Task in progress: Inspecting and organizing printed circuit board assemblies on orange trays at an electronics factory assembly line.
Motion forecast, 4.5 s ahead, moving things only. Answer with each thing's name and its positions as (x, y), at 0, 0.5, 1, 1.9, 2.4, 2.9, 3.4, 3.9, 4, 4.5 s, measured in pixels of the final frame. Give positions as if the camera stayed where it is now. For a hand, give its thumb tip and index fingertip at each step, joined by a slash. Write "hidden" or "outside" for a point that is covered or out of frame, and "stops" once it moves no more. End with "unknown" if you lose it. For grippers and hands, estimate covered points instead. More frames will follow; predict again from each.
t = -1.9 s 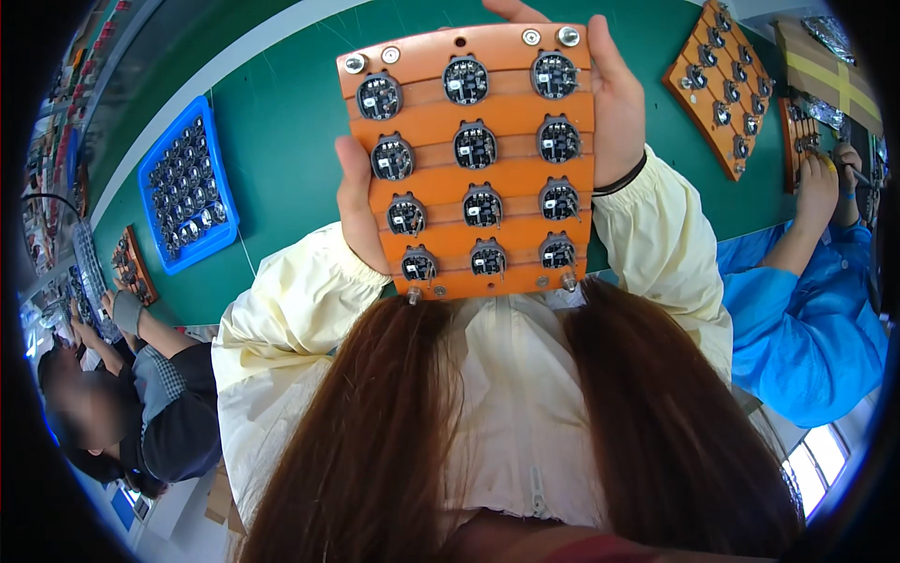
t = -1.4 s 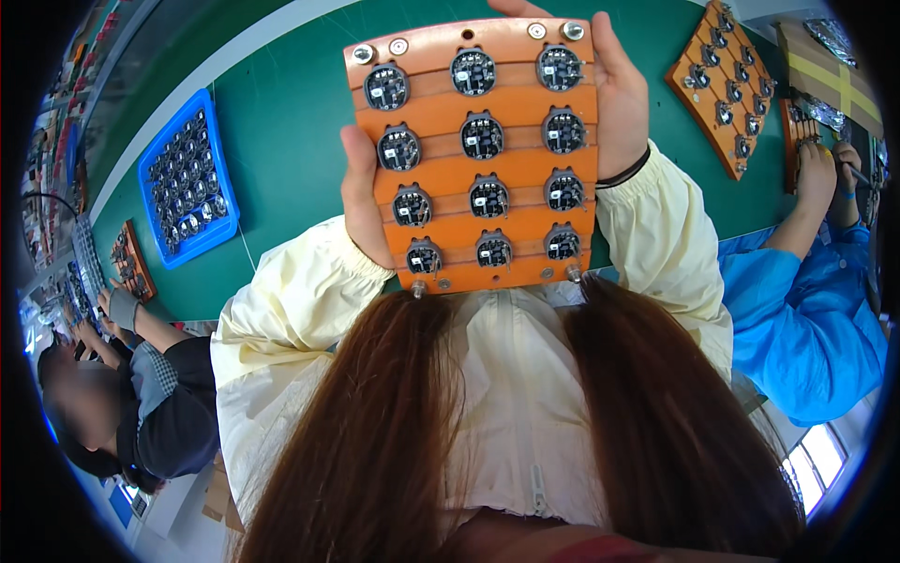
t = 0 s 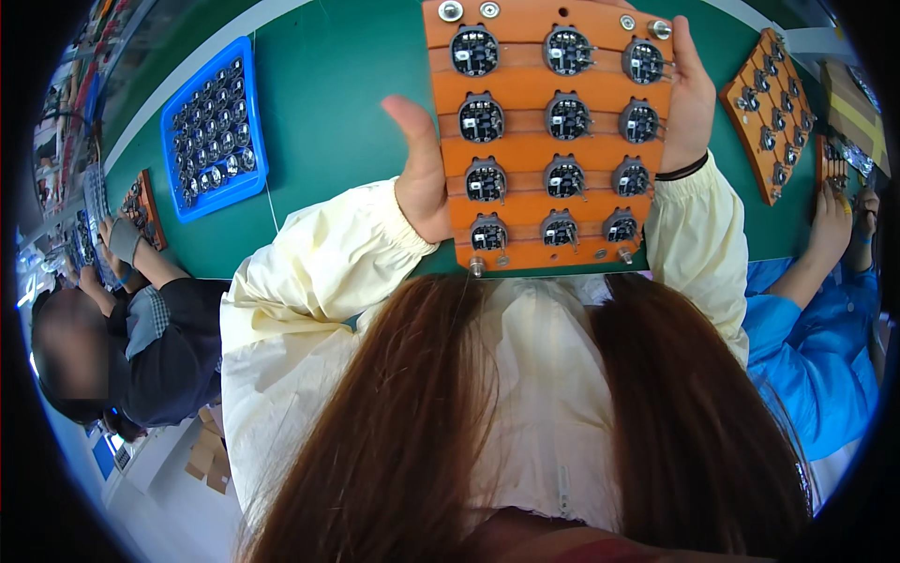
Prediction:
orange tray of round circuit boards: (561, 144) (556, 143) (553, 138) (557, 140) (557, 133) (552, 141) (551, 149) (558, 150) (561, 150) (520, 143)
right hand: (674, 24)/outside (665, 5)/outside (655, 7)/outside (657, 8)/outside (665, 16)/(600, 3) (650, 13)/(580, 2) (649, 14)/(576, 4) (663, 24)/(588, 6) (671, 29)/(599, 8) (627, 74)/(586, 79)

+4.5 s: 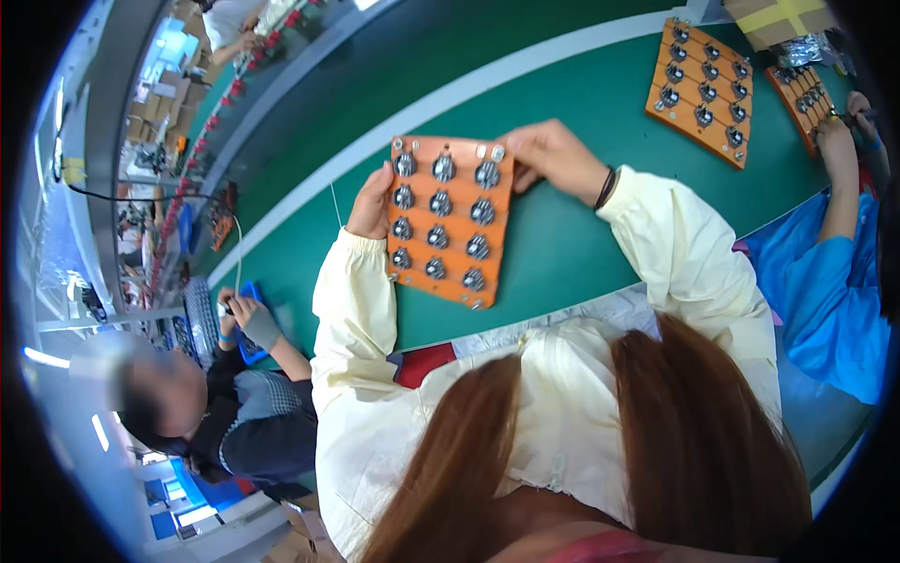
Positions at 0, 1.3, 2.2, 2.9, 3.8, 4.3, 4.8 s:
orange tray of round circuit boards: (443, 220) (366, 234) stops
left hand: (386, 163)/(414, 162) (346, 152)/(348, 141) (582, 211)/(593, 213) (586, 230)/(593, 230) (586, 229)/(588, 238) (593, 242)/(592, 242) (595, 240)/(594, 235)
right hand: (508, 141)/(494, 159) (524, 252)/(504, 242) (532, 163)/(502, 187) (536, 188)/(506, 207) (536, 198)/(510, 211) stops

